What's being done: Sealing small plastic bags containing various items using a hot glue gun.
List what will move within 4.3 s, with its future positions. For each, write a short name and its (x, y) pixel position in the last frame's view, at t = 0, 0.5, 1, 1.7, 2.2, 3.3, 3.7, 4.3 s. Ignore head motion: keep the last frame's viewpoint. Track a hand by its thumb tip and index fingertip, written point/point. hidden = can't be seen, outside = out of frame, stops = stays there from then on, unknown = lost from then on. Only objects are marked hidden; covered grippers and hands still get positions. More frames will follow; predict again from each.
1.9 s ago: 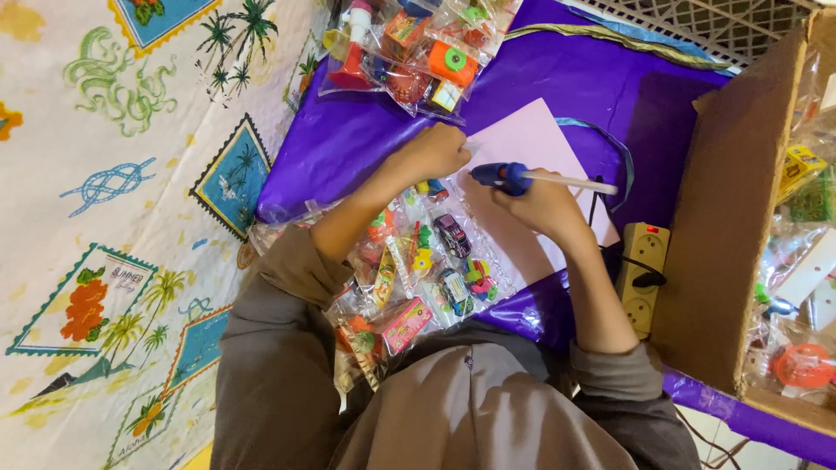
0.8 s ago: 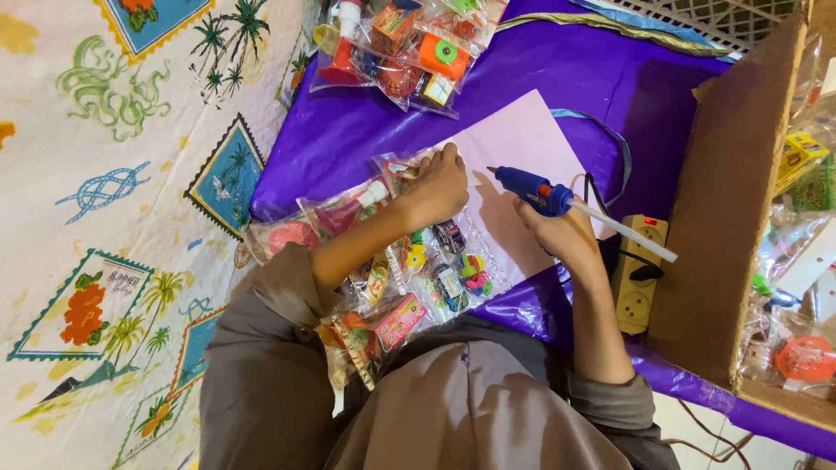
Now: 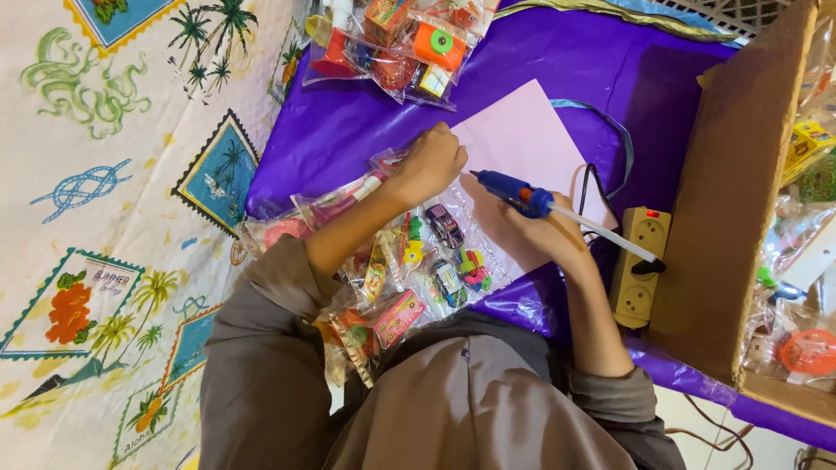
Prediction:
blue hot glue gun: (515, 193) (497, 182) (497, 181) (496, 184) (532, 200) (537, 202) (541, 201) (503, 196)
left hand: (462, 149)/(449, 153) (461, 145)/(450, 151) (463, 148)/(450, 153) (466, 153)/(454, 156) (456, 179)/(454, 168) (455, 186)/(457, 177) (453, 175)/(453, 181) (460, 155)/(453, 164)
right hand: (498, 212)/(516, 213) (490, 190)/(501, 207) (482, 195)/(502, 209) (486, 197)/(505, 211) (521, 217)/(537, 230) (519, 215)/(534, 224) (518, 217)/(533, 225) (490, 212)/(511, 216)

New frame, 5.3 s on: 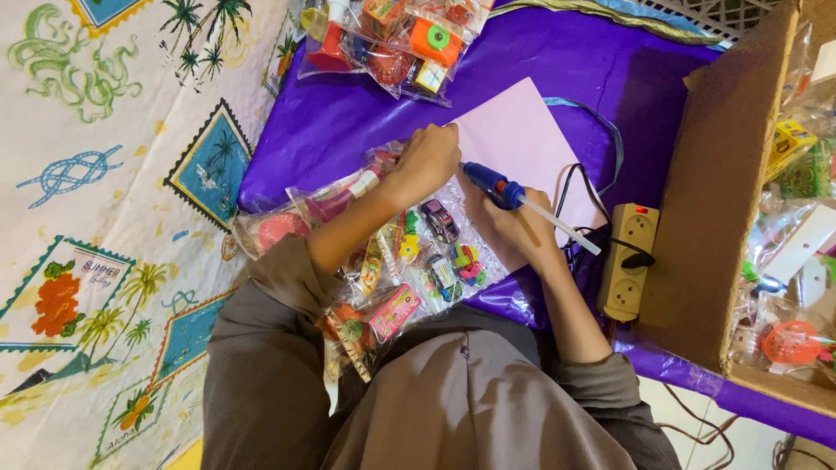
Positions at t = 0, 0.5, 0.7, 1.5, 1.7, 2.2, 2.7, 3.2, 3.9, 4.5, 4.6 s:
blue hot glue gun: (494, 184) (496, 186) (496, 187) (498, 192) (498, 192) (499, 193) (497, 193) (488, 178) (530, 186) stops
clear toy bag with white header card: (391, 157) (390, 156) (389, 156) (389, 157) (389, 157) (389, 156) (389, 157) (390, 157) (408, 160) stops
left hand: (450, 145)/(449, 144) (450, 144)/(448, 145) (448, 145)/(448, 145) (448, 146)/(448, 146) (448, 146)/(448, 146) (448, 146)/(448, 147) (450, 147)/(450, 146) (450, 149)/(450, 151) (452, 187)/(455, 186) (448, 194)/(458, 174) (455, 194)/(460, 177)
right hand: (479, 198)/(501, 212) (482, 201)/(502, 215) (481, 202)/(503, 215) (483, 206)/(506, 215) (483, 207)/(506, 218) (484, 209)/(506, 220) (486, 213)/(510, 225) (491, 204)/(507, 197) (515, 201)/(536, 211) stops

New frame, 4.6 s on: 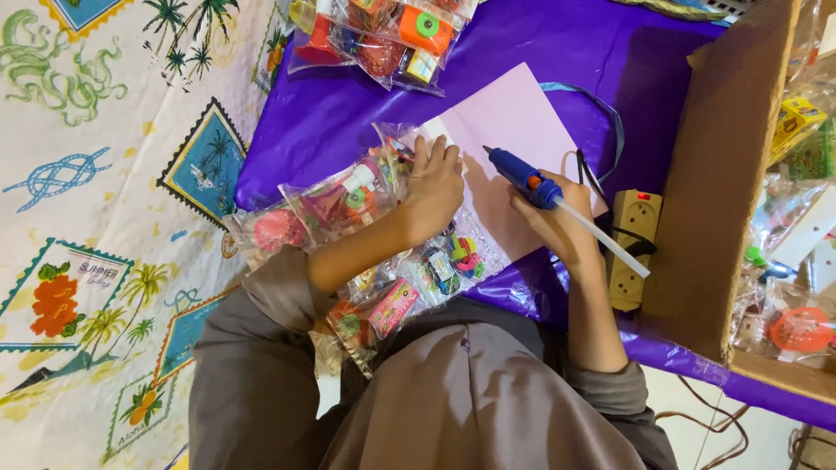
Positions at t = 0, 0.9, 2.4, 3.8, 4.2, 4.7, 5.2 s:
blue hot glue gun: (525, 178) (515, 205) (498, 200) (518, 202) (525, 201) (514, 199) (532, 173)
left hand: (452, 187)/(456, 168) (451, 171)/(454, 169) (452, 175)/(453, 170) (453, 183)/(460, 182) (453, 186)/(457, 182) (454, 193)/(461, 178) (437, 153)/(438, 147)
right hand: (512, 194)/(531, 203) (503, 220)/(518, 223) (489, 219)/(503, 210) (521, 231)/(528, 209) (524, 220)/(538, 205) (541, 236)/(535, 198) (549, 213)/(553, 176)

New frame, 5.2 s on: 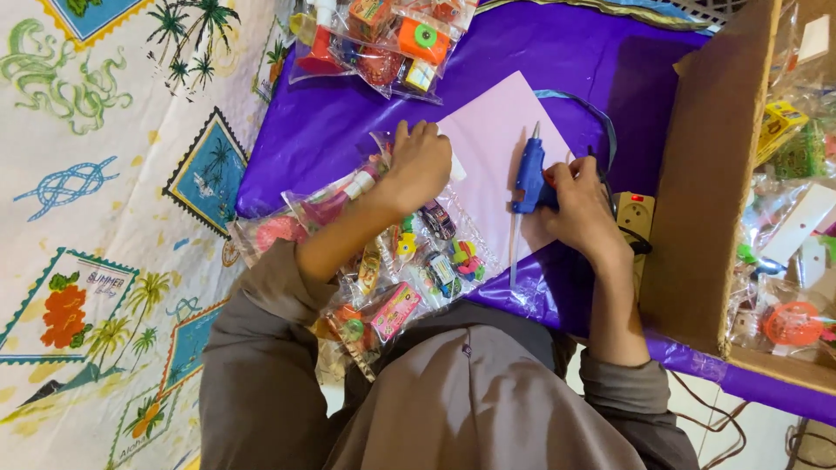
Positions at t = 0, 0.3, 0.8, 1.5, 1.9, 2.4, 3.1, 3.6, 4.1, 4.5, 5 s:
left hand: (437, 158)/(437, 152) (435, 159)/(436, 147) (452, 165)/(444, 155) (448, 159)/(445, 144) (444, 160)/(444, 145) (448, 156)/(448, 144) (453, 163)/(448, 145) (454, 162)/(449, 146) (450, 159)/(451, 145) (454, 157)/(451, 141) (451, 149)/(451, 144)
right hand: (548, 215)/(551, 179) (543, 208)/(556, 168) (466, 194)/(463, 174) (467, 192)/(460, 174) (467, 191)/(461, 177) (466, 195)/(466, 187) (469, 197)/(468, 187) (474, 203)/(465, 190) (470, 193)/(462, 190) (468, 194)/(465, 191) (468, 199)/(461, 176)

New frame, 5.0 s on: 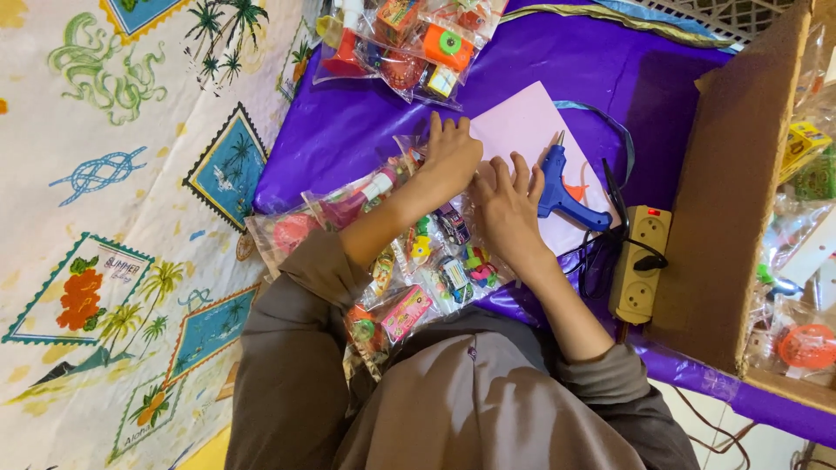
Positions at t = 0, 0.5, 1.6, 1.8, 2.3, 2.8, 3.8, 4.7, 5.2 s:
left hand: (468, 158)/(468, 152) (470, 155)/(470, 151) (476, 160)/(471, 144) (474, 167)/(469, 152) (493, 153)/(490, 136) (488, 152)/(481, 145) (485, 149)/(460, 147) (463, 159)/(464, 157) (462, 148)/(472, 151)
right hand: (483, 208)/(478, 185) (478, 215)/(475, 186) (477, 214)/(475, 196) (482, 225)/(478, 205) (536, 240)/(530, 218) (513, 229)/(501, 196) (488, 209)/(476, 188) (488, 201)/(476, 178) (489, 204)/(478, 185)

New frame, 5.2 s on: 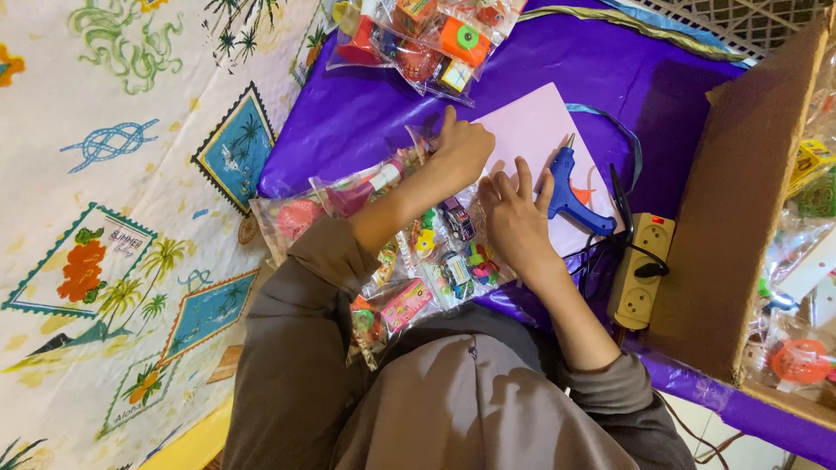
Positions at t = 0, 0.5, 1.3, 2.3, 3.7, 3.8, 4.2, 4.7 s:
clear toy bag with white header card: (431, 150) (442, 162) (435, 152) (442, 174) stops
clear bag with blue bottle-shaped toy: (782, 302) (782, 302) (782, 302) (782, 302) (782, 302) (782, 302) (788, 250) (711, 269)
left hand: (471, 149)/(481, 153) (470, 146)/(477, 144) (475, 164)/(480, 154) (545, 166)/(551, 157) (701, 356)/(724, 317) (703, 360)/(723, 319) (708, 357)/(720, 319) (710, 361)/(731, 328)
right hand: (494, 208)/(485, 188) (496, 212)/(488, 190) (497, 212)/(489, 192) (584, 271)/(574, 237) (757, 333)/(738, 307) (744, 319)/(723, 295) (758, 291)/(753, 292) (679, 326)/(664, 311)

